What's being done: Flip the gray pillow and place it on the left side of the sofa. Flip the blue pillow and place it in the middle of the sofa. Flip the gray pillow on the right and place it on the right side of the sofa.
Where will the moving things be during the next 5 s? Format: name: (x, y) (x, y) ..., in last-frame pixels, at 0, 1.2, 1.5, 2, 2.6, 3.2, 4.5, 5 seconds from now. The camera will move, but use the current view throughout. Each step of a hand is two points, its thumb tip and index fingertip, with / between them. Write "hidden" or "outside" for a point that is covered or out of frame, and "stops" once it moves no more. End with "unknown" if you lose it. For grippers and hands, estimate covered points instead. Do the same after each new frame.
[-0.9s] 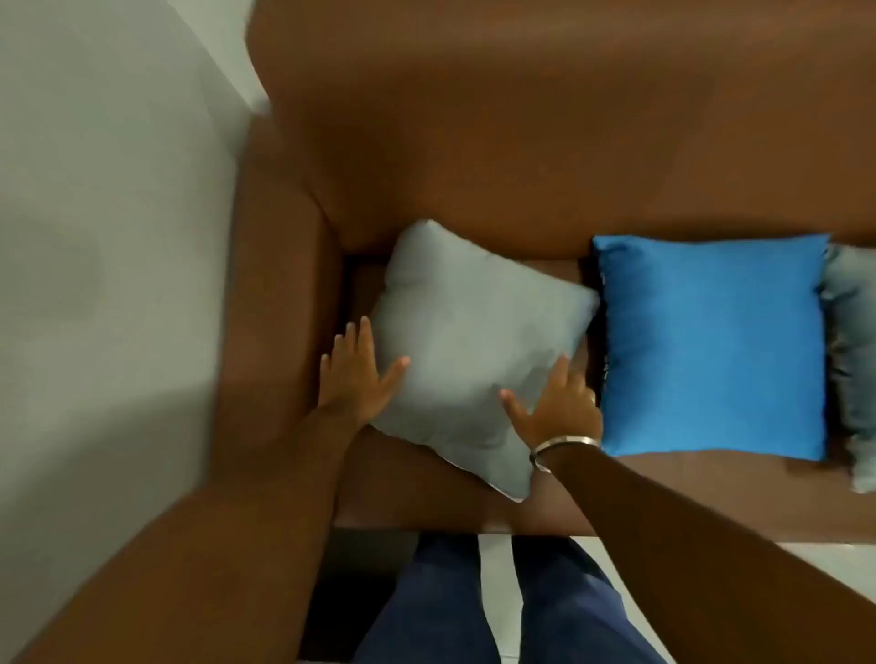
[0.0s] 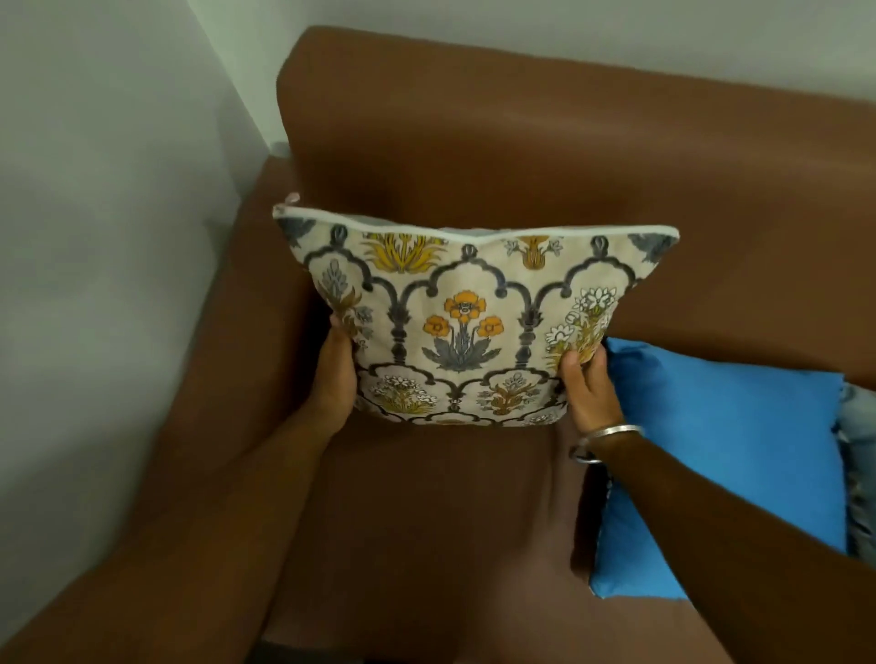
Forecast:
blue fan-patterned pillow: (732, 459) (738, 476) (820, 495) (733, 373) (724, 374) stops
gray-backed cream floral pillow: (861, 465) (861, 465) (861, 465) (861, 465) (861, 465) outside outside outside
left hand: (332, 308)/(365, 306) (702, 460)/(637, 425) (669, 401)/(666, 432) (632, 352)/(604, 350) outside/(864, 466) outside unknown
right hand: (565, 348)/(568, 334) (812, 512)/(801, 510) outside outside/(805, 370) outside outside outside outside

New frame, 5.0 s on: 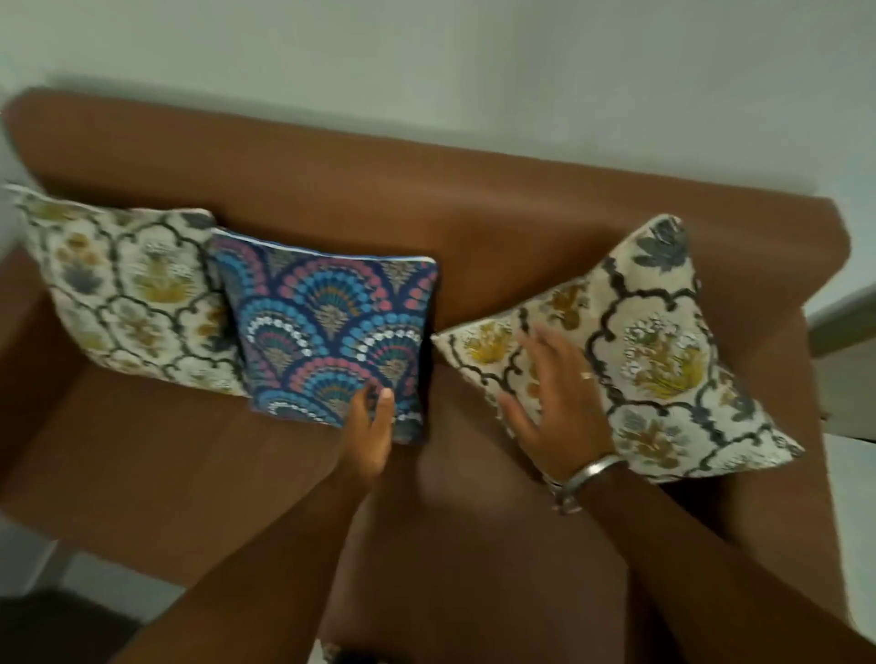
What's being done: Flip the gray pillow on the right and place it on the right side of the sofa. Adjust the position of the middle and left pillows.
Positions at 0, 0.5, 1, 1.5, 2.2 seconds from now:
gray-backed cream floral pillow: (134, 294) (134, 294) (134, 294) (134, 294) (99, 274)
blue fan-patterned pillow: (328, 335) (339, 337) (338, 313) (375, 323) (375, 323)
left hand: (390, 392)/(384, 391) (238, 326)/(257, 342) (254, 339)/(304, 362) (153, 334)/(173, 348) (28, 295)/(101, 313)
right hand: (500, 391)/(523, 335) (380, 312)/(408, 329) (306, 260)/(354, 249) (212, 316)/(251, 268) (97, 255)/(149, 243)

